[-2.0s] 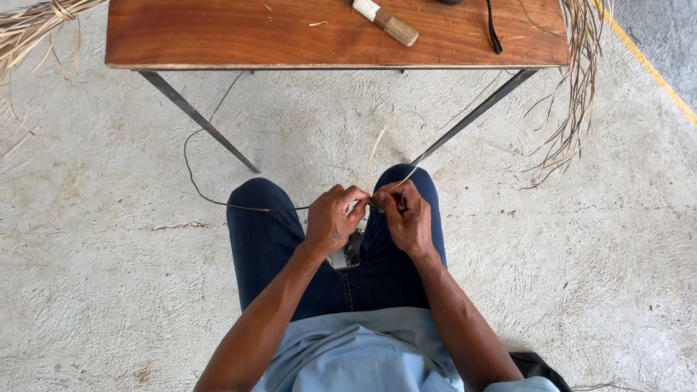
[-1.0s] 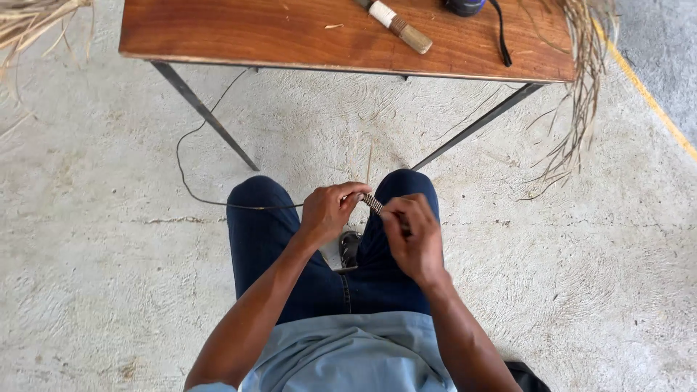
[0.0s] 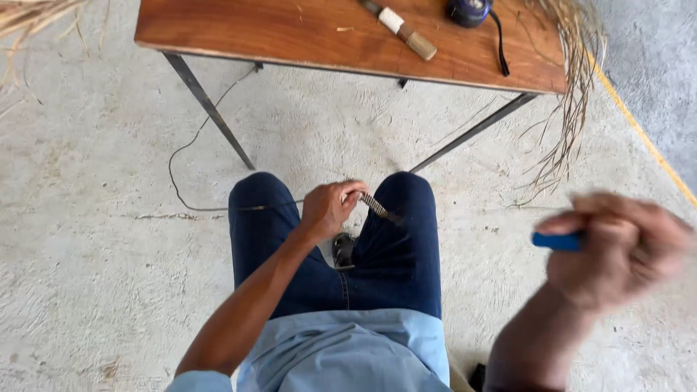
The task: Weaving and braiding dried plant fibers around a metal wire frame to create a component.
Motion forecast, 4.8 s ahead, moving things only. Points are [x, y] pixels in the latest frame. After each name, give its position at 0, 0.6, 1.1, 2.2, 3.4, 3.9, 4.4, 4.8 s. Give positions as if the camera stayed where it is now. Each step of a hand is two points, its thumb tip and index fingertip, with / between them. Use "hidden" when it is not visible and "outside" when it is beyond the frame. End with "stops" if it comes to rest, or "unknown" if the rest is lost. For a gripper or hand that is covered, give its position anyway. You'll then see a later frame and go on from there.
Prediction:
woven fiber braid on long dark wire: [375, 206] [378, 198] [376, 211] [385, 197] [392, 197] [393, 195] [383, 186] [369, 182]
blue-handled awl: [564, 240] [407, 212] [406, 210] [391, 224] [402, 238] [401, 238] [421, 226] [544, 217]
thin tan fiber strand: [468, 207] [403, 172] [312, 116] [425, 146] [474, 174] [485, 174] [462, 175] [483, 184]
left hand: [360, 195]/[366, 189] [346, 167]/[337, 156] [370, 195]/[379, 192] [386, 201]/[390, 181] [392, 205]/[396, 178] [393, 205]/[396, 177] [387, 190]/[389, 173] [369, 188]/[372, 176]
right hand: [610, 217]/[613, 200] [383, 207]/[381, 204] [387, 208]/[383, 203] [390, 226]/[387, 206] [407, 222]/[398, 210] [402, 221]/[395, 206] [399, 222]/[402, 208] [643, 194]/[635, 186]

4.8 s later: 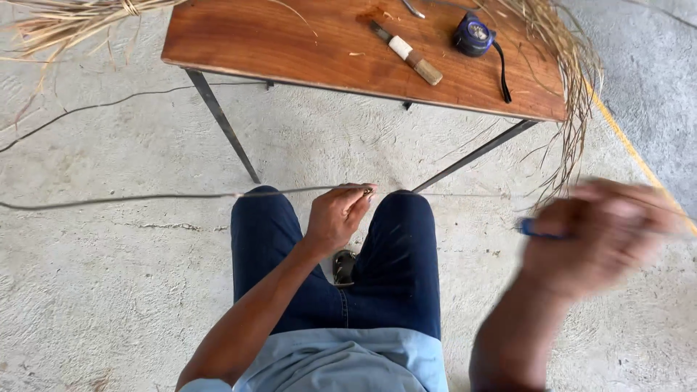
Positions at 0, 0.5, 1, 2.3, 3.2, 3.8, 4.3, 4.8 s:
woven fiber braid on long dark wire: [368, 193] [365, 203] [371, 212] [371, 220] [371, 221] [369, 228] [366, 214] [370, 211]
blue-handled awl: [536, 228] [465, 247] [414, 200] [401, 208] [402, 207] [397, 211] [398, 209] [393, 227]
thin tan fiber strand: [479, 196] [401, 285] [396, 238] [476, 219] [408, 255] [411, 271] [366, 188] [365, 154]
left hand: [368, 199]/[371, 187] [366, 209]/[370, 195] [374, 218]/[375, 209] [371, 222]/[371, 219] [373, 226]/[370, 217] [369, 229]/[369, 220] [369, 221]/[363, 218] [369, 218]/[365, 213]
right hand: [626, 207]/[618, 200] [491, 198]/[481, 187] [384, 190]/[380, 186] [372, 209]/[374, 211] [372, 213]/[374, 215] [369, 217]/[374, 218] [372, 207]/[370, 205] [374, 213]/[378, 204]

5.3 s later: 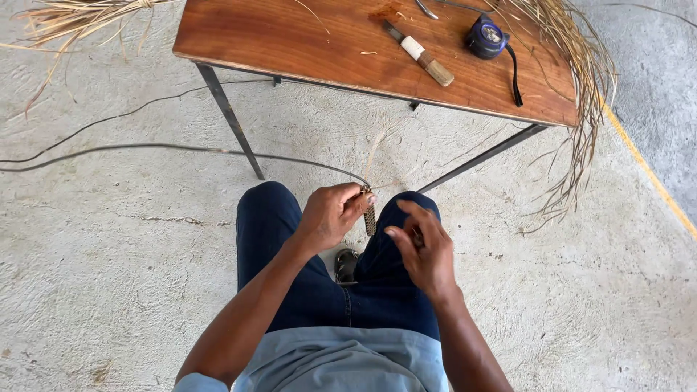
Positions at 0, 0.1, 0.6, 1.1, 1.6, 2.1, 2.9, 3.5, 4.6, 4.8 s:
woven fiber braid on long dark wire: [369, 216] [378, 216] [383, 212] [388, 214] [389, 219] [390, 218] [396, 216] [396, 219] [399, 214] [396, 211]
blue-handled awl: [417, 238] [401, 233] [402, 231] [408, 230] [415, 233] [414, 233] [420, 225] [419, 231] [419, 227] [415, 222]
thin tan fiber strand: [374, 152] [389, 159] [395, 186] [400, 191] [408, 190] [405, 189] [434, 167] [421, 179] stops
left hand: [373, 198]/[361, 209] [383, 208]/[369, 213] [369, 200]/[377, 199] [382, 202]/[386, 199] [386, 217]/[389, 214] [383, 214]/[385, 209] [401, 191]/[385, 181] [389, 192]/[394, 188] [396, 202]/[399, 197] [395, 197]/[397, 193]
right hand: [391, 227]/[400, 211] [379, 227]/[386, 210] [381, 223]/[387, 217] [385, 226]/[391, 220] [391, 226]/[392, 223] [392, 223]/[392, 219] [398, 212]/[397, 213] [397, 219]/[397, 219] [398, 218]/[399, 215] [396, 216]/[397, 212]

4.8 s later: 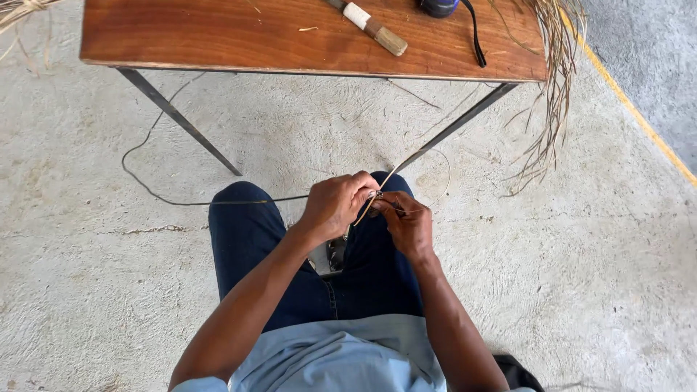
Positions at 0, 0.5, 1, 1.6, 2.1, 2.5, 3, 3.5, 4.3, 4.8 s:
woven fiber braid on long dark wire: [377, 203] [377, 208] [381, 208] [379, 208] [376, 212] [373, 209] [371, 213] [361, 215] [362, 204] [361, 209]
blue-handled awl: [399, 211] [410, 213] [419, 189] [412, 232] [445, 254] [585, 319] [397, 220] [385, 234] stops
thin tan fiber strand: [397, 169] [401, 160] [422, 140] [405, 157] [392, 204] [486, 254] [388, 185] [391, 172] [310, 153] [338, 152]
left hand: [373, 190]/[374, 185] [377, 197]/[374, 190] [379, 202]/[380, 190] [384, 197]/[379, 191] [381, 196]/[375, 193] [379, 196]/[372, 193] [372, 195]/[367, 192] [369, 210]/[373, 191] stops
right hand: [378, 207]/[379, 203] [392, 196]/[395, 194] [397, 181]/[399, 179] [394, 209]/[404, 203] [439, 229]/[442, 228] [690, 354]/[685, 330] [374, 218]/[375, 210] [367, 222]/[362, 221] [369, 234]/[371, 209] [371, 238]/[373, 212]

